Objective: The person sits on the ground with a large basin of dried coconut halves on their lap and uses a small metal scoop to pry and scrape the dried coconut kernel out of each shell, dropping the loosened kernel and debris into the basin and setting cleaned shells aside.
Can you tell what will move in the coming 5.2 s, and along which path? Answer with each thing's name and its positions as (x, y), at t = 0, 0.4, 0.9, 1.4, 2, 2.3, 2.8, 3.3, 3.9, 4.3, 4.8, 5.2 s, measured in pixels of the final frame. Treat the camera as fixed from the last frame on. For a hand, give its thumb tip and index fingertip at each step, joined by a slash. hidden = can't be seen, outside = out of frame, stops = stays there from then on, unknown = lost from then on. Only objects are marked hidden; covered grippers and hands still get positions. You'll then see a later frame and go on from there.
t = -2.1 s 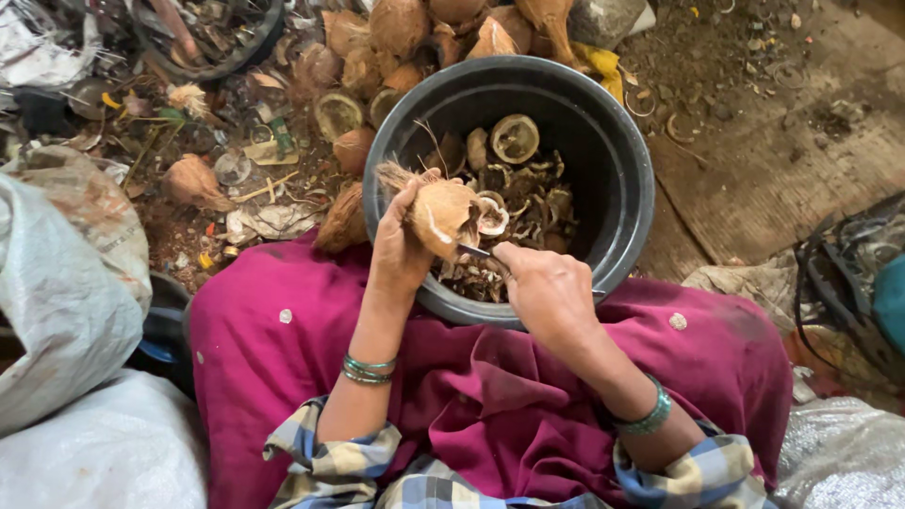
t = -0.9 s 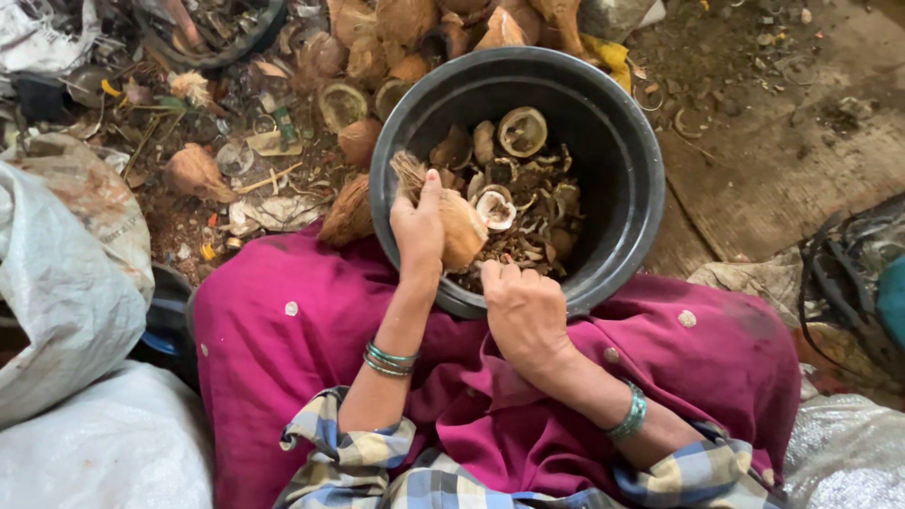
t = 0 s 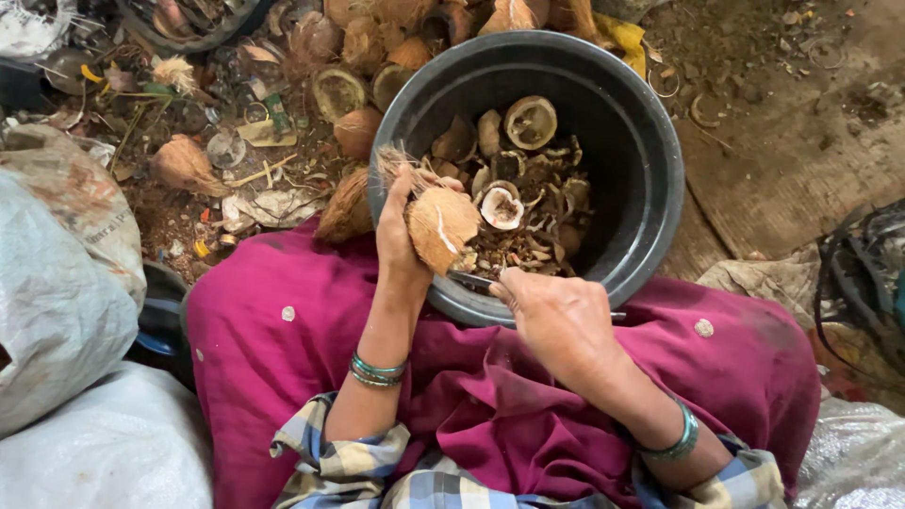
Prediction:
small metal scoop: (484, 283) (496, 278) (513, 272) (531, 265) (480, 293) (504, 286) (543, 275) (487, 293) (503, 259) (513, 239) (486, 291) (456, 284)
large hairy coconut shell with tuft: (441, 226) (457, 237) (456, 220) (451, 217) (444, 235) (453, 237) (445, 219) (445, 233) (451, 226) (443, 214) (433, 234) (433, 242)
left hand: (399, 169)/(428, 178) (430, 175)/(444, 180) (429, 161)/(444, 166) (421, 173)/(443, 168) (427, 181)/(448, 185) (437, 184)/(447, 183) (422, 175)/(445, 176) (424, 181)/(449, 184) (424, 177)/(441, 184) (418, 169)/(450, 173) (415, 181)/(440, 182) (422, 189)/(444, 193)
right hand: (497, 294)/(517, 298) (507, 303)/(503, 303) (518, 275)/(519, 276) (571, 278)/(560, 261) (502, 309)/(522, 312) (506, 315)/(512, 316) (583, 285)/(577, 282) (521, 309)/(519, 307) (491, 293)/(493, 292) (534, 257)/(540, 258) (515, 309)/(514, 301) (480, 321)/(481, 291)

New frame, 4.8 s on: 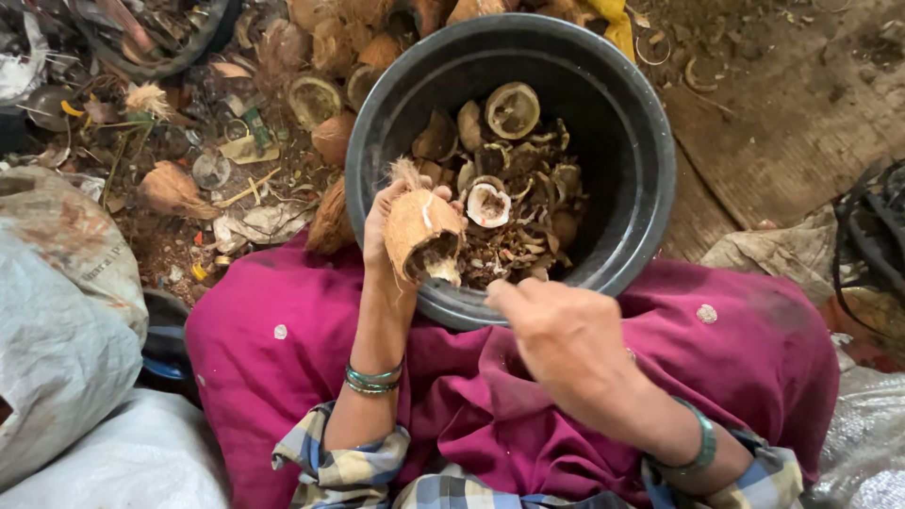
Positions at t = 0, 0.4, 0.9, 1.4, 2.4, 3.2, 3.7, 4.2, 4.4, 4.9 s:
small metal scoop: (475, 293) (445, 288) (457, 252) (500, 232) hidden (492, 233) (487, 283) (489, 261) (491, 253) (493, 232)
large hairy coconut shell with tuft: (423, 235) (424, 243) (426, 210) (428, 211) (393, 261) (444, 209) (407, 246) (428, 263) (430, 241) (428, 227)
left hand: (399, 182)/(424, 182) (406, 190)/(428, 192) (384, 184)/(406, 179) (370, 180)/(381, 170) (368, 192)/(390, 209) (366, 177)/(406, 155) (365, 180)/(397, 193) (381, 185)/(419, 202) (376, 182)/(406, 192) (353, 189)/(389, 179)
right hand: (506, 309)/(504, 300) (473, 323)/(471, 293) (488, 267)/(482, 265) (523, 246)/(532, 249) (463, 333)/(472, 333) (516, 251)/(504, 242) (549, 301)/(528, 284) (501, 321)/(497, 300) (480, 310)/(480, 301) (514, 247)/(527, 251)

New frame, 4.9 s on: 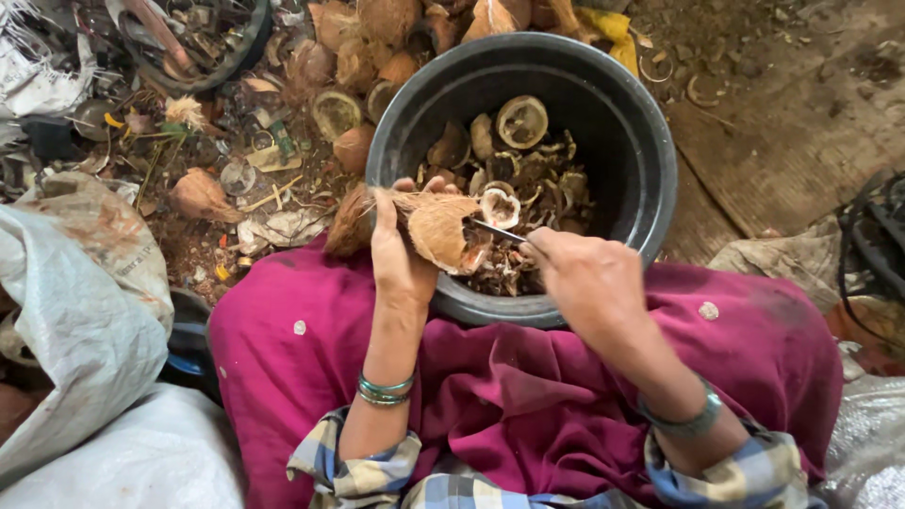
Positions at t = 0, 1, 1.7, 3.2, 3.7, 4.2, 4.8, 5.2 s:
small metal scoop: (505, 233) (459, 296) (461, 311) (450, 309) (450, 313) (476, 254) (441, 268) (465, 266)
large hairy coconut shell with tuft: (443, 230) (435, 267) (412, 272) (408, 265) (414, 272) (412, 248) (399, 251) (435, 265)
left hand: (373, 193)/(407, 185) (380, 208)/(409, 217) (376, 209)/(397, 220) (363, 215)/(384, 220) (373, 212)/(396, 223) (351, 216)/(384, 210) (351, 222)/(384, 215) (376, 225)/(408, 226)
right hand: (525, 247)/(537, 251) (497, 328)/(494, 308) (503, 329)/(493, 305) (499, 328)/(488, 314) (501, 330)/(493, 320) (506, 280)/(513, 273) (512, 308)/(469, 269) (507, 319)/(496, 259)

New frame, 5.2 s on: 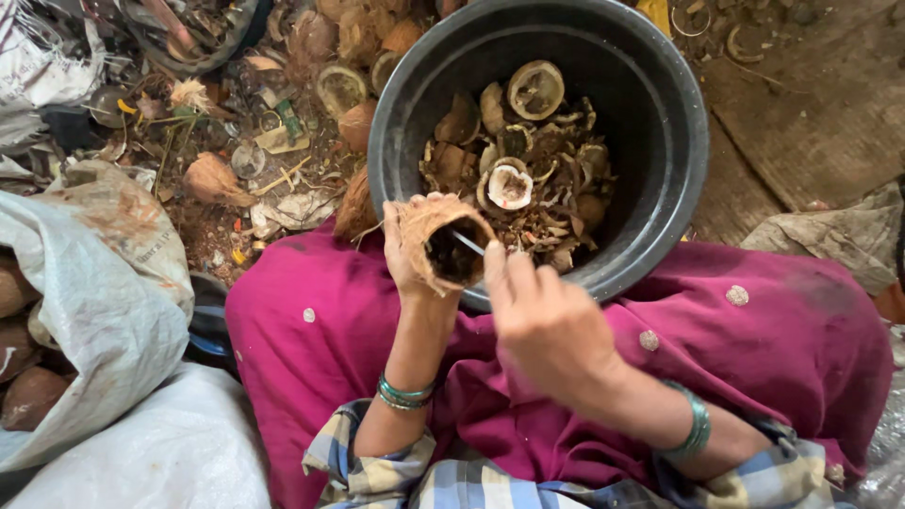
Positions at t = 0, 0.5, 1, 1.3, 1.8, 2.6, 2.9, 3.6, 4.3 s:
small metal scoop: (474, 246) (465, 264) (455, 277) (471, 288) (469, 294) hidden hidden (542, 201) (552, 182)
large hairy coconut shell with tuft: (447, 243) (434, 242) (429, 250) (421, 249) (426, 250) (444, 254) (449, 250) (399, 168) (359, 212)
left hand: (385, 203)/(417, 204) (388, 193)/(419, 195) (391, 188)/(418, 199) (386, 186)/(412, 197) (386, 188)/(412, 195) (385, 191)/(419, 200) (380, 191)/(417, 197) (307, 148)/(345, 138) (317, 183)/(343, 170)
right hand: (518, 302)/(505, 239) (512, 305)/(495, 256) (510, 318)/(483, 271) (534, 320)/(510, 278) (524, 321)/(499, 287) (510, 326)/(493, 286) (508, 313)/(492, 274) (566, 234)/(575, 221) (575, 198)/(591, 199)

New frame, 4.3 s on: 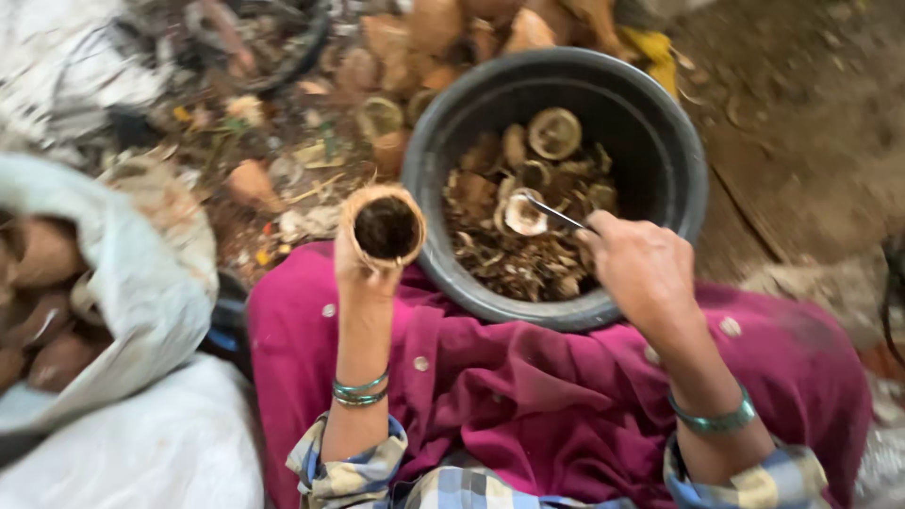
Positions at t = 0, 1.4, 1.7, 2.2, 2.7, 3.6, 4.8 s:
small metal scoop: (561, 216) (457, 314) (453, 332) (457, 329) (614, 196) (607, 180) (587, 214)
large hairy coconut shell with tuft: (383, 228) (435, 304) (438, 315) (426, 313) (441, 237) (222, 216) (50, 313)
left hand: (349, 198)/(374, 189) (384, 269)/(412, 272) (388, 276)/(413, 285) (381, 269)/(405, 283) (363, 222)/(404, 209) (278, 202)/(269, 207) (142, 290)/(92, 290)
right hand: (582, 232)/(596, 235) (497, 347)/(479, 307) (481, 363)/(483, 324) (497, 361)/(483, 320) (637, 211)/(637, 200) (635, 195)/(644, 178) (605, 224)/(612, 206)

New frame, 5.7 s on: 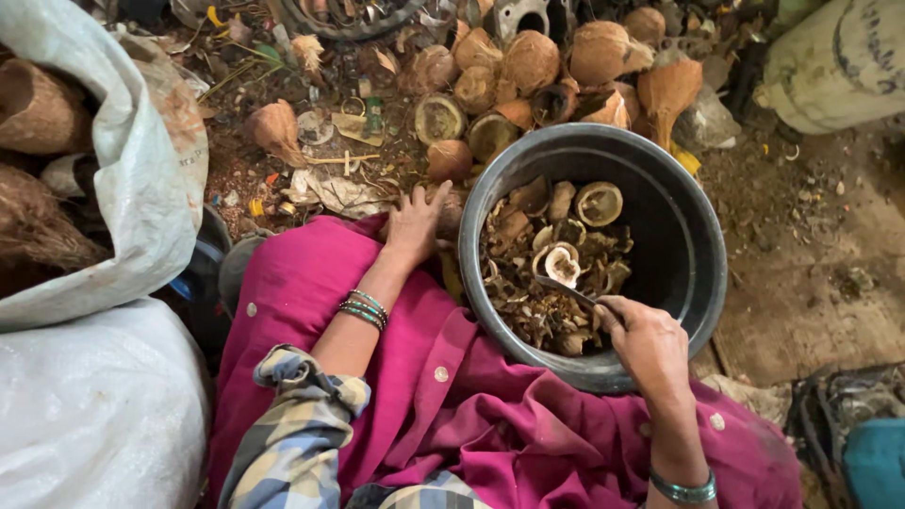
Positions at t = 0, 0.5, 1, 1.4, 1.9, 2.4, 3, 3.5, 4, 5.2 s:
small metal scoop: (583, 298) (580, 295) (579, 297) (587, 287) (584, 284) (618, 256) (628, 262) (673, 256) (581, 300) hidden
elongated brown husked coconut: (447, 215) (427, 165) (428, 221) stops
small reddish-brown coconut half shell: (276, 129) (276, 129) (276, 129) (271, 124) (290, 111) (390, 153) (619, 269) (637, 283) (528, 288) (524, 298)
left hand: (449, 246)/(445, 178) (435, 204)/(408, 131) (436, 195)/(403, 157) (281, 102)/(208, 81) (318, 129)/(291, 120) (383, 184)/(374, 177) (588, 299)/(608, 287) (530, 239)/(567, 245) (496, 235)/(519, 248) (497, 233)/(509, 258)
right hand: (597, 308)/(602, 297) (600, 306)/(605, 297) (601, 310)/(605, 301) (603, 301)/(609, 292) (600, 296)/(607, 286) (629, 281)/(637, 271) (623, 286)/(616, 268) (654, 288)/(670, 268) (607, 325)/(613, 310) (544, 378)/(546, 374)

